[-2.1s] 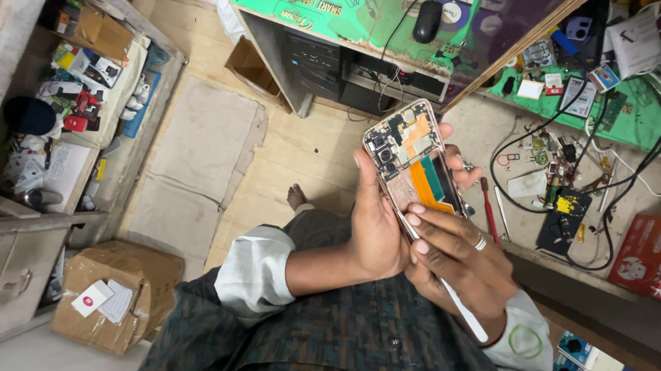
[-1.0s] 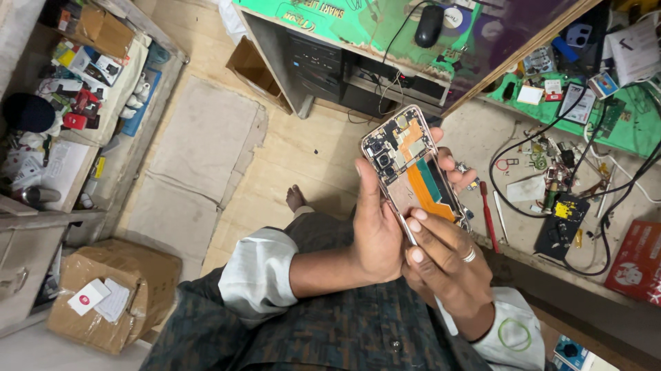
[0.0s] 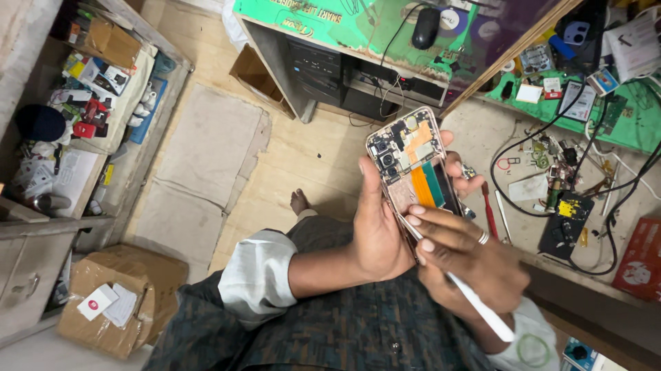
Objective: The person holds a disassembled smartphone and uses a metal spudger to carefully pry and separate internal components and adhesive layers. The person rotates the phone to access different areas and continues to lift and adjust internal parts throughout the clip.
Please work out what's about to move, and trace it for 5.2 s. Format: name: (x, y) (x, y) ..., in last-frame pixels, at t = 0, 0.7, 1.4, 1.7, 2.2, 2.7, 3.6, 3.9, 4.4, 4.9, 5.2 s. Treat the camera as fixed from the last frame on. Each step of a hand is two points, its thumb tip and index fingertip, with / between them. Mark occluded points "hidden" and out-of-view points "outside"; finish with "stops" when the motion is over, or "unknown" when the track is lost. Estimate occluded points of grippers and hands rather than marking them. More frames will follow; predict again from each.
disassembled smartphone: (419, 184) (408, 172) (403, 175) (405, 174) (414, 173) (417, 177) (449, 184) (457, 184) (459, 183) (472, 184) (472, 186)
metal tweezers (prying tool): (460, 283) (418, 263) (410, 266) (418, 269) (449, 268) (441, 277) (483, 287) (498, 280) (491, 289) (495, 281) (493, 279)
left hand: (356, 160)/(440, 149) (347, 148)/(426, 129) (343, 155)/(417, 132) (345, 155)/(421, 134) (351, 153)/(433, 128) (356, 162)/(434, 131) (381, 169)/(473, 143) (391, 182)/(470, 145) (399, 204)/(453, 133) (407, 176)/(488, 145) (408, 170)/(495, 144)
right hand: (412, 242)/(417, 240) (397, 230)/(400, 227) (391, 234)/(396, 232) (397, 230)/(402, 229) (414, 228)/(426, 228) (408, 230)/(416, 230) (441, 239)/(456, 241) (455, 239)/(465, 240) (452, 243)/(468, 240) (458, 234)/(469, 232) (460, 238)/(472, 238)

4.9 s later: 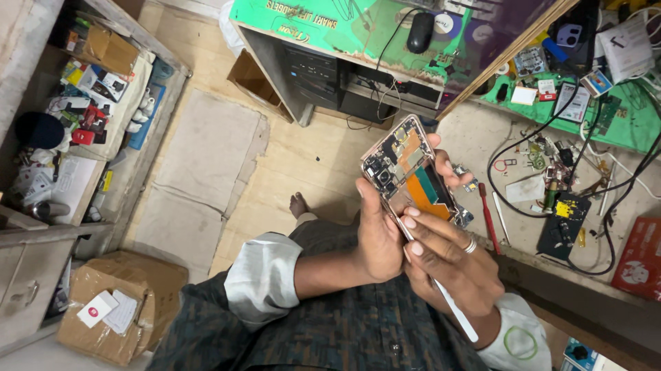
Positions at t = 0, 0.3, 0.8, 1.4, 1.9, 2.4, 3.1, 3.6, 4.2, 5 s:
disassembled smartphone: (416, 188) (418, 190) (413, 199) (427, 210) (442, 207) (460, 220) (469, 247) (476, 257) (476, 247) (465, 244)
metal tweezers (prying tool): (437, 284) (438, 282) (506, 307) (526, 323) (545, 338) (521, 281) (545, 284) (552, 294) (535, 298) (600, 293)
left hand: (351, 181)/(433, 148) (354, 175)/(441, 148) (353, 155)/(446, 163) (368, 159)/(464, 180) (387, 152)/(479, 180) (418, 168)/(492, 180) (446, 196)/(508, 206) (457, 201)/(520, 216) (452, 196)/(509, 211) (439, 177)/(509, 207)
right hand: (406, 237)/(411, 236) (410, 242)/(418, 242) (466, 265)/(481, 257) outside/(441, 368) (479, 328)/(480, 298) (457, 251)/(484, 241) (472, 258)/(500, 240) (484, 262)/(504, 254) (482, 250)/(497, 251) (551, 370)/(577, 228)

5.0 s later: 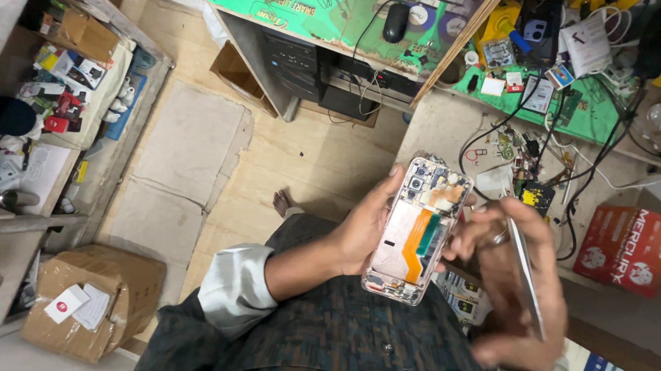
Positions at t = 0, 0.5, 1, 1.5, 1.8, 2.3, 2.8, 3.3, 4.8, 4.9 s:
disassembled smartphone: (417, 231) (409, 231) (408, 230) (406, 229) (405, 227) (402, 220) (398, 220) (395, 217) (372, 213) (371, 215)
metal tweezers (prying tool): (525, 270) (454, 232) (417, 210) (412, 209) (411, 209) (400, 207) (395, 205) (392, 201) (366, 192) (365, 194)
left hand: (394, 165)/(459, 195) (397, 174)/(451, 193) (394, 172)/(449, 192) (392, 174)/(448, 191) (390, 177)/(445, 186) (375, 169)/(434, 174) (373, 170)/(432, 174) (371, 164)/(430, 166) (359, 167)/(407, 185) (357, 168)/(409, 182)
right hand: (478, 344)/(508, 210) (453, 239)/(464, 222) (438, 231)/(432, 211) (429, 229)/(424, 212) (428, 228)/(426, 215) (414, 227)/(413, 210) (408, 224)/(405, 208) (404, 217)/(402, 204) (377, 214)/(376, 192) (378, 214)/(374, 194)

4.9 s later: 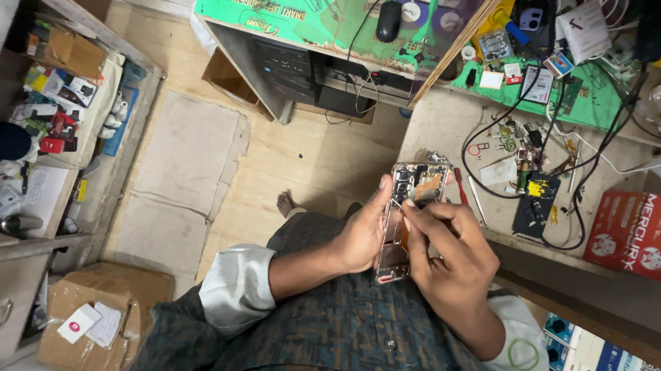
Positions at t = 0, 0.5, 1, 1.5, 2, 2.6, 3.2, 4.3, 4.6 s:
disassembled smartphone: (401, 223) (398, 225) (401, 225) (403, 224) (405, 223) (409, 225) (401, 226) (400, 238) (405, 239)
metal tweezers (prying tool): (399, 204) (395, 205) (399, 206) (403, 208) (404, 209) (407, 210) (398, 211) (396, 216) (402, 219)
left hand: (383, 176)/(437, 186) (379, 179)/(432, 187) (381, 173)/(440, 186) (381, 175)/(439, 185) (383, 173)/(441, 183) (388, 175)/(447, 181) (385, 177)/(437, 189) (388, 187)/(428, 205) (395, 185)/(435, 200)
right hand: (413, 223)/(411, 204) (406, 226)/(410, 210) (412, 227)/(411, 208) (413, 225)/(416, 208) (412, 230)/(414, 210) (414, 229)/(417, 211) (417, 231)/(410, 211) (419, 239)/(406, 218) (415, 240)/(413, 220)

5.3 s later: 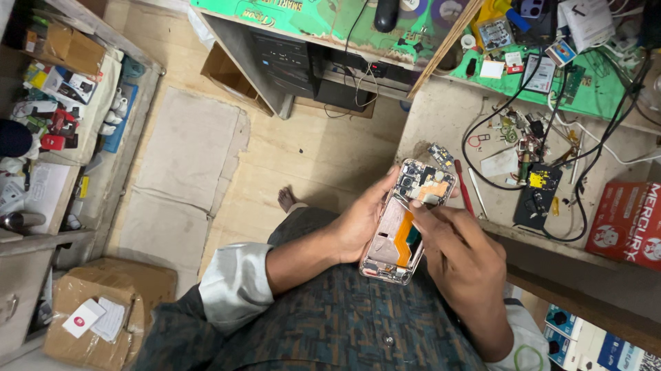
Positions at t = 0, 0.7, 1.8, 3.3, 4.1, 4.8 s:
disassembled smartphone: (406, 223) (381, 209) (206, 159) outside outside outside
metal tweezers (prying tool): (404, 202) (372, 192) (179, 145) outside outside outside
left hand: (394, 168)/(439, 184) (361, 155)/(414, 165) (167, 121)/(215, 106) outside outside outside
right hand: (422, 225)/(417, 205) (393, 206)/(382, 195) (208, 150)/(179, 143) outside outside outside

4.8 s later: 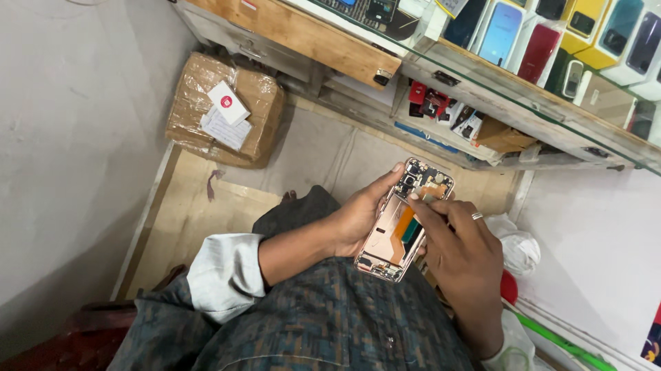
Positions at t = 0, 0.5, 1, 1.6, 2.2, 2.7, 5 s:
disassembled smartphone: (403, 220) (413, 226) (426, 240) (439, 248) (442, 254) (438, 258) (442, 262)
metal tweezers (prying tool): (402, 198) (415, 206) (432, 222) (444, 230) (445, 239) (439, 243) hidden
left hand: (398, 166)/(438, 199) (410, 173)/(448, 198) (423, 188)/(459, 212) (437, 196)/(473, 222) (438, 203)/(475, 222) (433, 207)/(469, 231) (429, 198)/(489, 238)
right hand: (426, 232)/(414, 198) (437, 232)/(425, 209) (451, 243)/(444, 226) (464, 260)/(456, 234) (461, 273)/(459, 250) (456, 286)/(452, 254) outside

